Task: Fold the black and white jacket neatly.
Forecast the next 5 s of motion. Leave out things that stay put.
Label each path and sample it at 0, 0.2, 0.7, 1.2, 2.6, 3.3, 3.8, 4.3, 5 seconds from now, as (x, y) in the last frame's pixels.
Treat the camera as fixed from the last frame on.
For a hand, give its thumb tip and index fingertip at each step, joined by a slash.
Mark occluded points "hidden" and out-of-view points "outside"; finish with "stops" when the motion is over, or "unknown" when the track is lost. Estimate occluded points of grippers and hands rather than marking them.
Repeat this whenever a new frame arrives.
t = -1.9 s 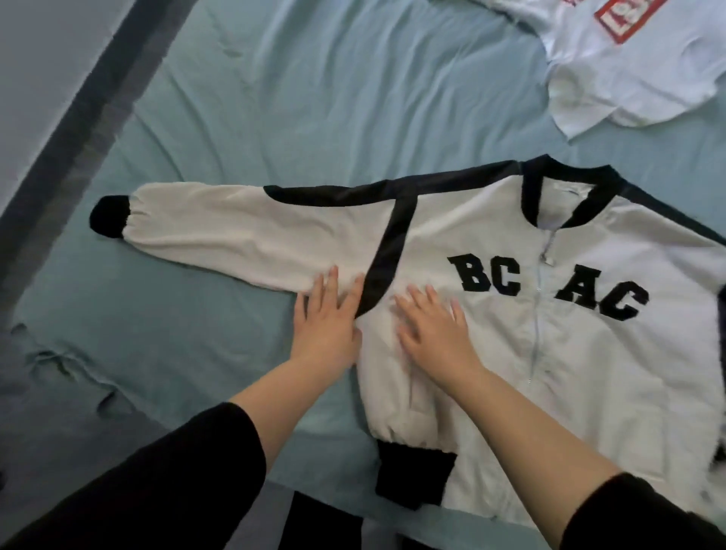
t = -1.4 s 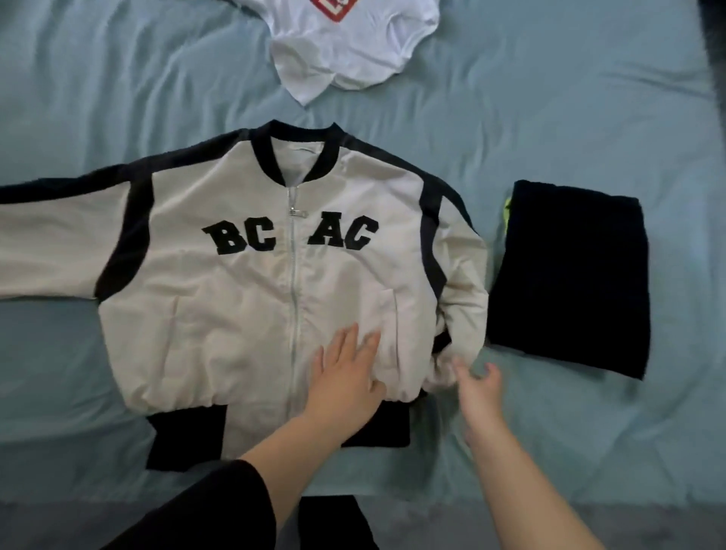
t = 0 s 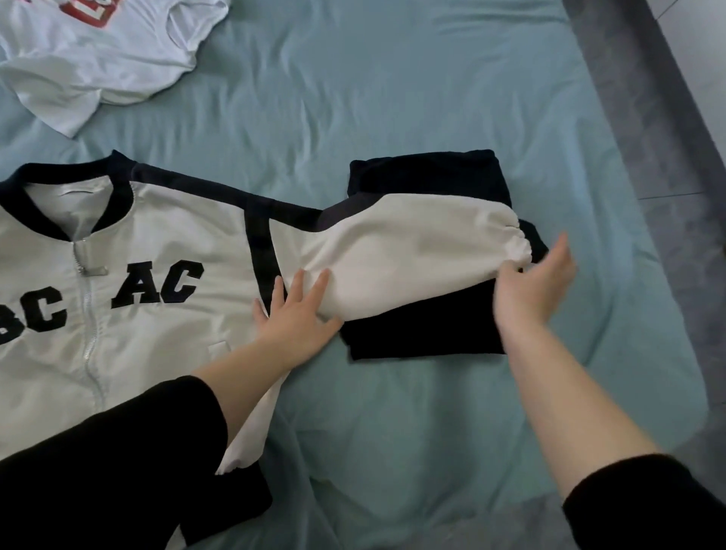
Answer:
black and white jacket: (125, 323) (105, 344) (105, 344) (110, 357) (119, 358) (119, 358) (112, 337) (125, 331) (97, 367)
left hand: (339, 314)/(325, 267) (307, 297)/(291, 257) (198, 380)/(190, 333) outside (164, 380)/(126, 330) (166, 304)/(125, 258) (339, 335)/(332, 300) (325, 308)/(320, 281) (154, 303)/(149, 310)
right hand: (513, 265)/(558, 234) (373, 281)/(381, 242) (272, 351)/(270, 318) (213, 491)/(233, 455) (185, 398)/(191, 343) (170, 330)/(187, 281) (435, 284)/(431, 293) (448, 240)/(440, 240) (166, 374)/(183, 353)

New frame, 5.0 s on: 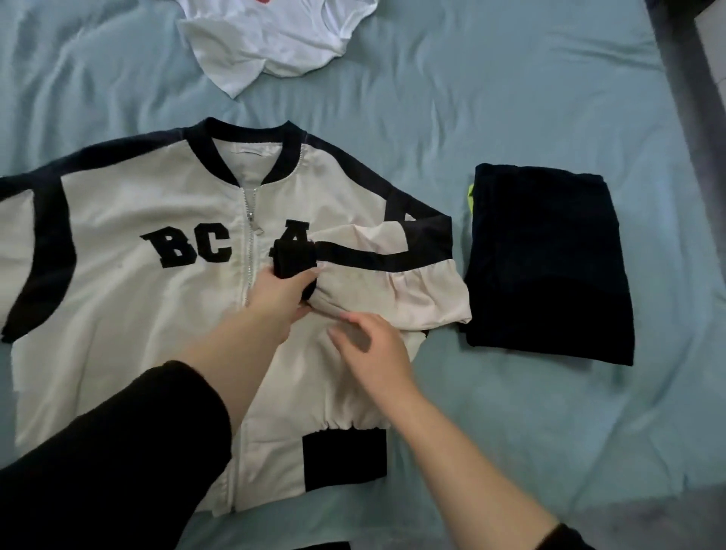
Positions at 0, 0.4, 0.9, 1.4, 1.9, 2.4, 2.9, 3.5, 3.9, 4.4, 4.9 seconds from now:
black and white jacket: (244, 312) (246, 317) (250, 312) (247, 312) (247, 312) (247, 312) (247, 312) (133, 282) (167, 308) (241, 317) (255, 315)
left hand: (316, 261)/(302, 267) (92, 237)/(98, 235) (47, 256)/(48, 250) (248, 282)/(212, 220) (220, 315)/(169, 246) (203, 316)/(166, 240) outside outside outside (158, 324)/(166, 277) (168, 287)/(161, 247)
right hand: (330, 327)/(335, 311) (352, 276)/(345, 280) (318, 286)/(306, 299) (326, 250)/(342, 214) (314, 292)/(334, 251) (278, 284)/(308, 253) outside outside outside (184, 262)/(223, 263) (358, 272)/(363, 255)

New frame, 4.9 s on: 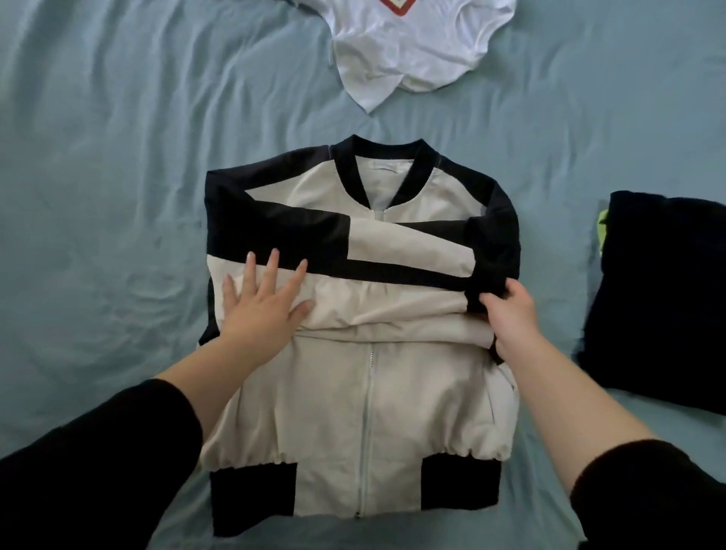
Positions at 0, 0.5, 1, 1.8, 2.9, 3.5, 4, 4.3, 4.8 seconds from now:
black and white jacket: (365, 323) (368, 310) (368, 310) (368, 310) (376, 354) (374, 297) (377, 292) stops
left hand: (310, 296)/(303, 257) (329, 272)/(314, 224) (345, 315)/(342, 265) (338, 519)/(342, 443) (317, 394)/(288, 384) (310, 226)/(309, 215) (318, 275)/(298, 229) (355, 313)/(342, 257) (408, 312)/(390, 266)
right hand: (481, 295)/(486, 278) (419, 269)/(428, 236) (400, 313)/(406, 272) (404, 519)/(398, 452) (464, 400)/(490, 398) (469, 244)/(472, 240) (435, 279)/(447, 249) (400, 334)/(413, 291) (472, 370)/(447, 379)

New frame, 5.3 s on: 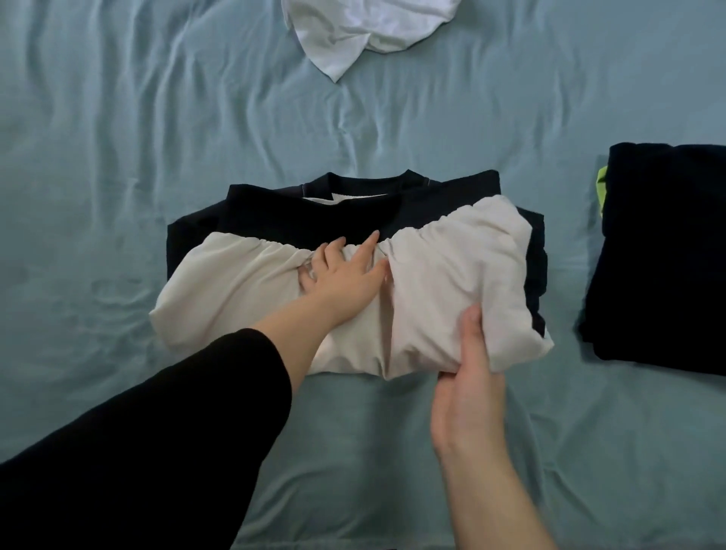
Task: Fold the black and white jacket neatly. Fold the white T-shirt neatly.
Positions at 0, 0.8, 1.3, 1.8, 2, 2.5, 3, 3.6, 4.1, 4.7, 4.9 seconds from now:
black and white jacket: (357, 278) (265, 279) (258, 283) (225, 293) (114, 250) (86, 213) stops
white T-shirt with red print: (363, 25) (363, 25) (363, 25) (363, 25) (363, 25) (363, 25) (363, 25) outside (355, 41) (372, 245) (381, 277)
left hand: (386, 254)/(378, 232) (272, 299)/(268, 236) (253, 295)/(218, 244) (160, 284)/(152, 285) (17, 240)/(13, 236) (33, 247)/outside (324, 176)/(295, 133) (355, 151)/(281, 117) (344, 172)/(281, 118) (340, 353)/(332, 363) (359, 365)/(362, 359)
right hand: (476, 305)/(486, 287) (207, 392)/(214, 324) (303, 246)/(338, 213) (251, 300)/(301, 242) (136, 264)/(192, 196) (145, 269)/(169, 224) (350, 211)/(361, 170) (351, 60)/(341, 55) (373, 188)/(386, 198) (420, 381)/(431, 415) (462, 422)/(467, 443)

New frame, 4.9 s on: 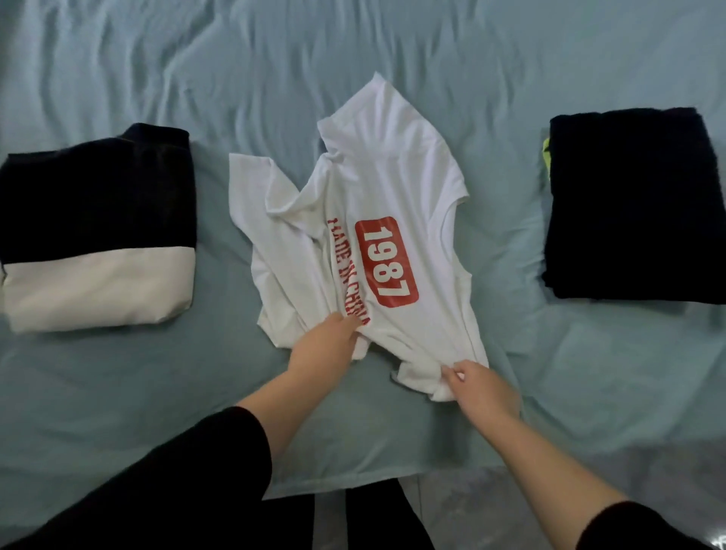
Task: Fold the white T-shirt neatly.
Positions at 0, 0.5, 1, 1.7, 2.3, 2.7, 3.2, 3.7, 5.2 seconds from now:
white T-shirt with red print: (363, 249) (375, 271) (397, 320) (377, 220) (370, 207) (365, 213) (360, 249) (364, 283) (369, 293)
left hand: (354, 326)/(357, 322) (362, 304)/(347, 299) (372, 251)/(359, 249) (250, 68)/(254, 76) (357, 302)/(339, 308) (351, 361)/(348, 366) (275, 388)/(277, 390) (250, 427)/(251, 428) (256, 243)/(217, 224)
right hand: (447, 365)/(453, 382) (433, 321)/(471, 305) (460, 312)/(462, 320) (491, 71)/(486, 75) (425, 301)/(428, 304) (387, 338)/(406, 349) (436, 379)/(444, 371) (516, 391)/(523, 403) (330, 256)/(342, 219)

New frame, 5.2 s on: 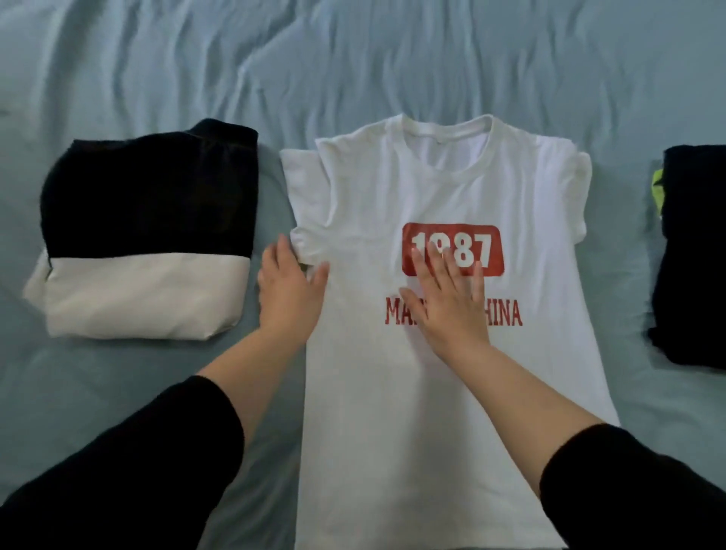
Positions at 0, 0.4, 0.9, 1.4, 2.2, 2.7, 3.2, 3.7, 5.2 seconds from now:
white T-shirt with red print: (448, 335) (444, 305) (432, 282) (456, 308) (458, 298) (462, 291) (471, 282) (468, 295) (461, 335)
left hand: (323, 262)/(280, 236) (296, 202)/(290, 211) (254, 186)/(244, 143) (336, 234)/(321, 191) (576, 246)/(469, 219) (586, 244)/(476, 216) (586, 244)/(475, 215) (583, 249)/(474, 217) (447, 427)/(433, 376)
right hand: (406, 286)/(422, 244) (388, 252)/(399, 218) (389, 254)/(399, 222) (389, 253)/(399, 220) (594, 178)/(566, 196) (646, 182)/(640, 185) (572, 194)/(576, 158) (629, 248)/(626, 263) (502, 446)/(497, 394)

